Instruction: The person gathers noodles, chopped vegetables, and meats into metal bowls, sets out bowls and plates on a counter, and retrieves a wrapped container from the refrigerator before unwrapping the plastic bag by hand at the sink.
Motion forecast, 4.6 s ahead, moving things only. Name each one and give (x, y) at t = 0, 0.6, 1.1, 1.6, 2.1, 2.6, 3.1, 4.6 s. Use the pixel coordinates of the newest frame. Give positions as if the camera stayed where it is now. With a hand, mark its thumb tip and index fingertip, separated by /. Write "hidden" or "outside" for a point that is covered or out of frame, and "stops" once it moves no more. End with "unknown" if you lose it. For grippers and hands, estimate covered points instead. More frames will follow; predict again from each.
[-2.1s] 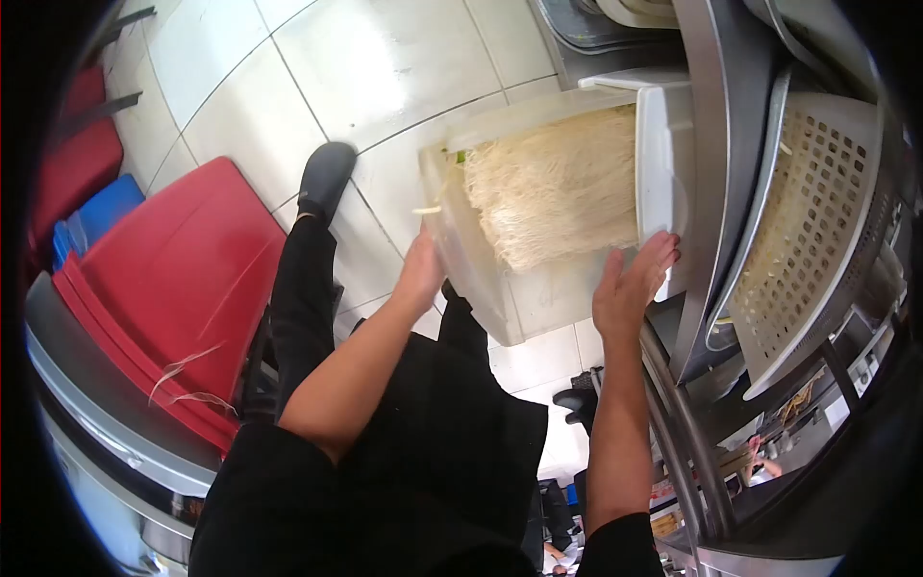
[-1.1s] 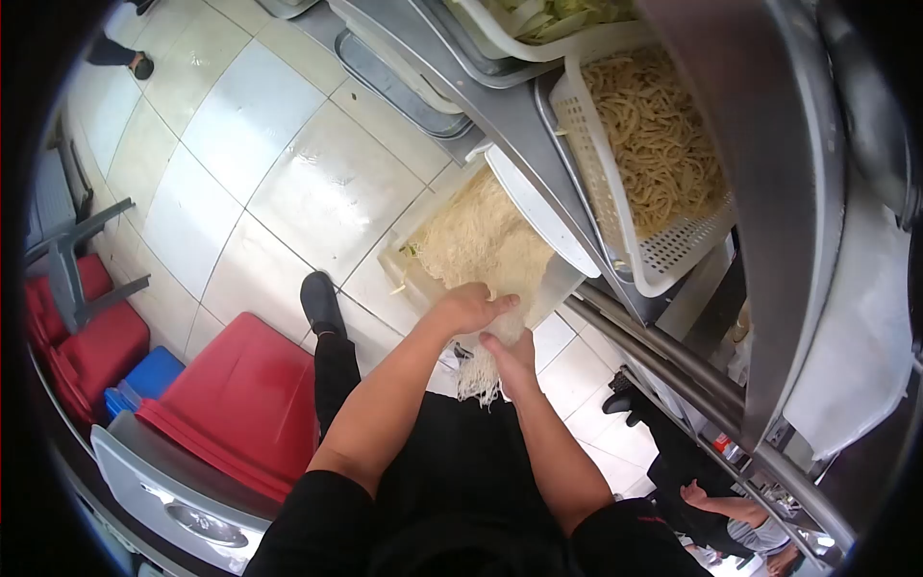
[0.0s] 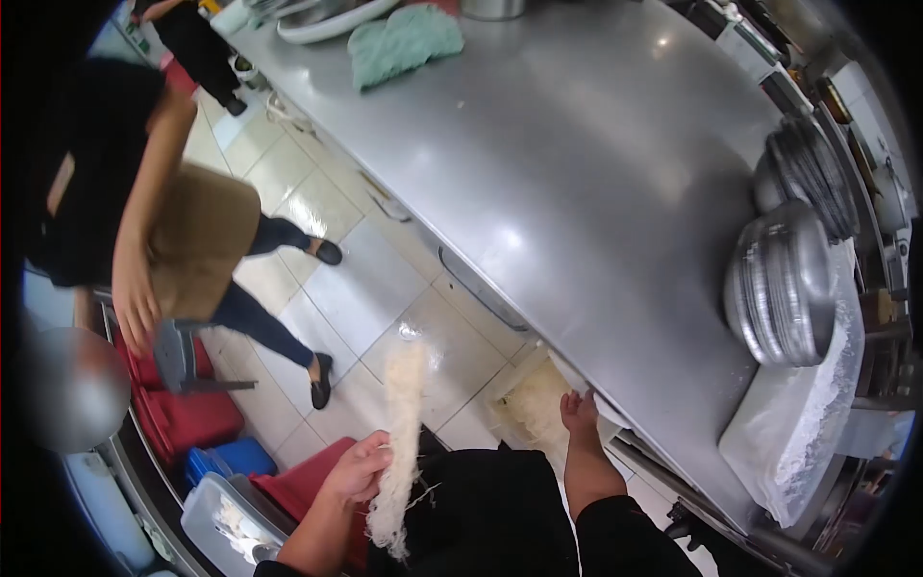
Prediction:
clear plastic noodle tub: (531, 404) (561, 400) stops
bundle of rice noodles: (398, 444) (515, 162) (590, 47) (594, 57) (608, 32) stops
small steel bowl: (796, 170) (796, 170) (796, 170) (796, 170) (805, 179) (820, 89) (282, 280) (480, 325)
left hand: (389, 451)/(397, 445) (545, 140)/(535, 140) (621, 3)/(612, 5) (637, 30)/(617, 15) (795, 121)/(781, 106) (799, 35)/(781, 38) (249, 321)/(250, 297) (440, 352)/(423, 326)
right hand: (595, 388)/(581, 389) (598, 426)/(595, 430) (599, 460)/(593, 466) (537, 478)/(542, 478) (536, 493)/(527, 496) (520, 521)/(518, 526) (559, 468)/(571, 463) (585, 229)/(602, 220)

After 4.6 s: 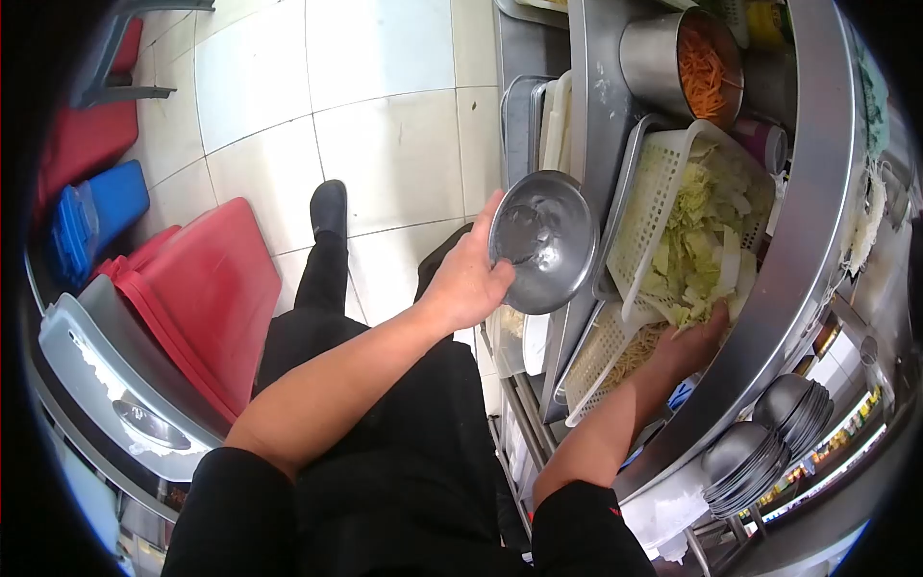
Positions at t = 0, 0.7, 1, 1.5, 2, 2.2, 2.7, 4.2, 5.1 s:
small steel bowl: (542, 242) (551, 202) (540, 207) (484, 102) (432, 154) (484, 104) (557, 65) (807, 551) (768, 529)
handful of chopped cabbage: (707, 296) (552, 195) (540, 199) (483, 105) (427, 144) (481, 94) (553, 57) (812, 555) (769, 532)
handful of shredded carrots: hidden hidden hidden hidden hidden (713, 75) (744, 98) (808, 547) (769, 527)
small steel bowl: (749, 470) (749, 470) (749, 470) (749, 470) (749, 470) (749, 470) (749, 470) (749, 470) (547, 574)
left hand: (505, 268)/(491, 201) (500, 220)/(502, 166) (493, 226)/(495, 185) (402, 115)/(413, 68) (377, 161)/(386, 131) (416, 112)/(426, 77) (505, 69)/(508, 49) (805, 531)/(841, 494) (513, 576)/(515, 558)
right hand: (720, 300)/(722, 291) (533, 241)/(568, 178) (547, 246)/(587, 195) (639, 150)/(651, 135) (695, 57)/(701, 48) (707, 77)/(715, 73) (755, 101)/(760, 96) (663, 560)/(668, 552) (543, 572)/(544, 570)

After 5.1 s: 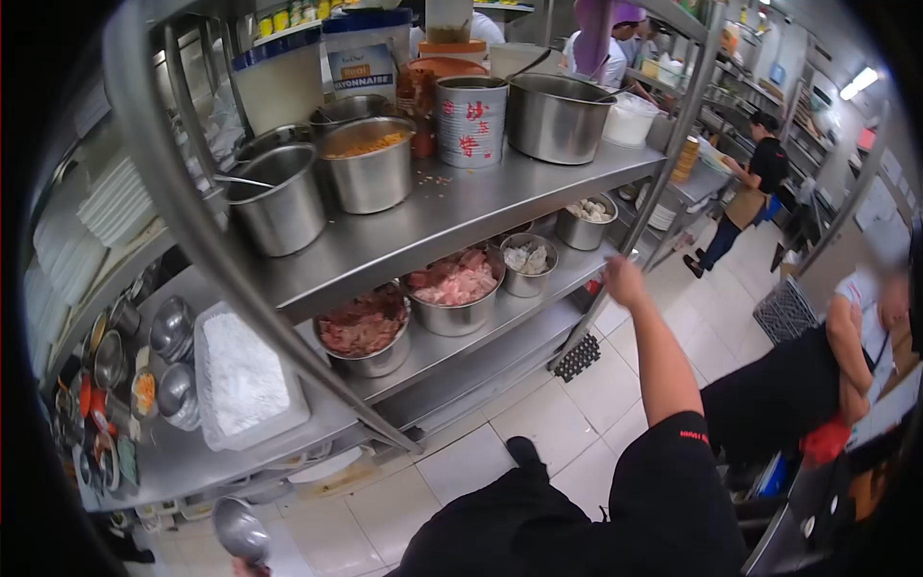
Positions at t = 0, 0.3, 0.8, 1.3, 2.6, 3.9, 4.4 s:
small steel bowl: (241, 529) (429, 497) (575, 323) (568, 316) (551, 317) (564, 316) (562, 327)
handful of fish ball slices: hidden hidden hidden (566, 305) (546, 318) (563, 317) (561, 330)
handful of raw shrimp: hidden hidden hidden hidden (513, 257) (576, 316) (574, 328)
left hand: (240, 551)/(246, 547) (425, 525)/(425, 521) (564, 337)/(557, 348) (564, 333)/(560, 345) (545, 336)/(540, 351) (568, 334)/(567, 347) (566, 347)/(566, 359)
right hand: (605, 270)/(606, 266) (586, 216)/(582, 204) (583, 206)/(574, 201) (582, 297)/(559, 293) (522, 259)/(514, 251) (506, 218)/(496, 209) (513, 201)/(508, 197)

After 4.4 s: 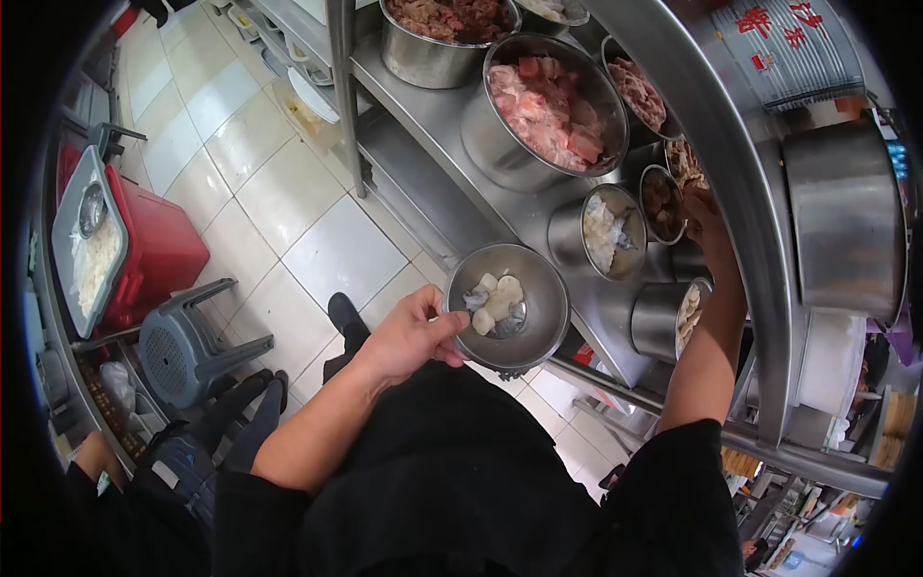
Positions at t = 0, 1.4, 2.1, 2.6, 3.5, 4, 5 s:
small steel bowl: (506, 307) (543, 344) (537, 308) (453, 313) (460, 257) (293, 176) outside
handful of fish ball slices: (498, 301) (536, 343) hidden hidden hidden hidden hidden
handful of raw shrimp: (503, 325) (518, 339) hidden hidden hidden hidden hidden
pale meat strips: hidden hidden (540, 315) (443, 313) (421, 251) hidden hidden
handful of shredded cooked meat: hidden hidden hidden (684, 147) (635, 239) (304, 186) outside
left hand: (467, 313)/(450, 317) (512, 353)/(492, 355) (505, 329)/(487, 330) (414, 336)/(397, 344) (389, 272)/(379, 279) (185, 167)/(180, 177) outside
right hand: (687, 206)/(690, 201) (762, 252)/(766, 251) (613, 324)/(611, 274) (670, 159)/(679, 148) (615, 204)/(607, 162) (178, 154)/(167, 135) outside

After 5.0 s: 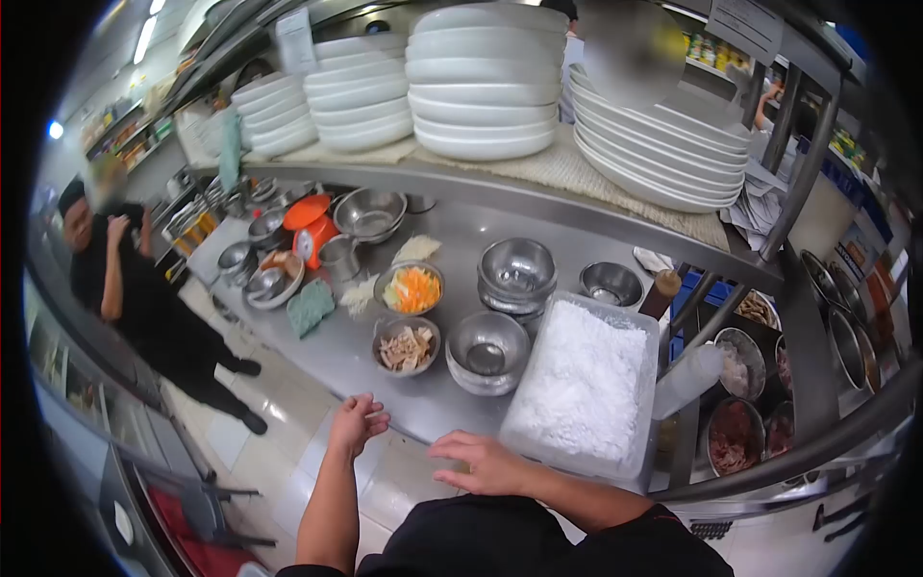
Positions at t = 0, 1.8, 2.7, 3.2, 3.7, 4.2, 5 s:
left hand: (367, 394)/(372, 399) (456, 223)/(455, 225) (747, 564)/(745, 555) unknown
right hand: (439, 476)/(431, 454) outside outside unknown

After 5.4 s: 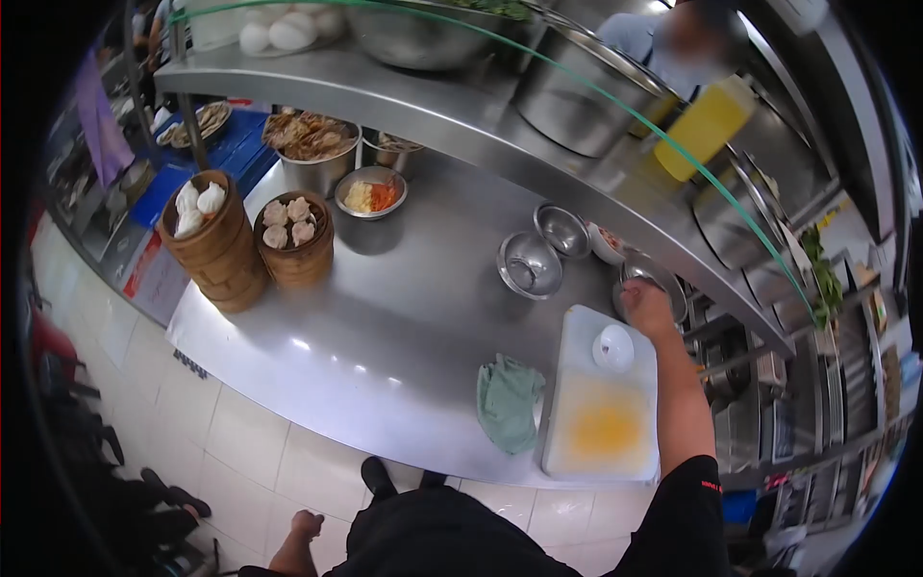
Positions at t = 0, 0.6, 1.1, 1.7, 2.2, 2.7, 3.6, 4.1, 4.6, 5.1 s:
white ceramic bowl: hidden hidden hidden hidden (439, 388) (392, 410) (248, 465) (285, 425) (360, 349) (360, 349)
white oval plate: hidden hidden hidden hidden hidden hidden hidden hidden (630, 475) (569, 431)
left hand: (323, 520)/(320, 527) (381, 550)/(378, 555) (376, 467)/(364, 468) (409, 419)/(410, 408) (403, 404)/(394, 396) (379, 388)/(369, 379) (257, 536)/(255, 521) unknown
right hand: (625, 294)/(626, 287) (607, 235)/(609, 234) (594, 306)/(597, 308) (535, 548)/(543, 546) (564, 456)/(566, 454) (562, 436)/(564, 434) (559, 442)/(562, 440) unknown

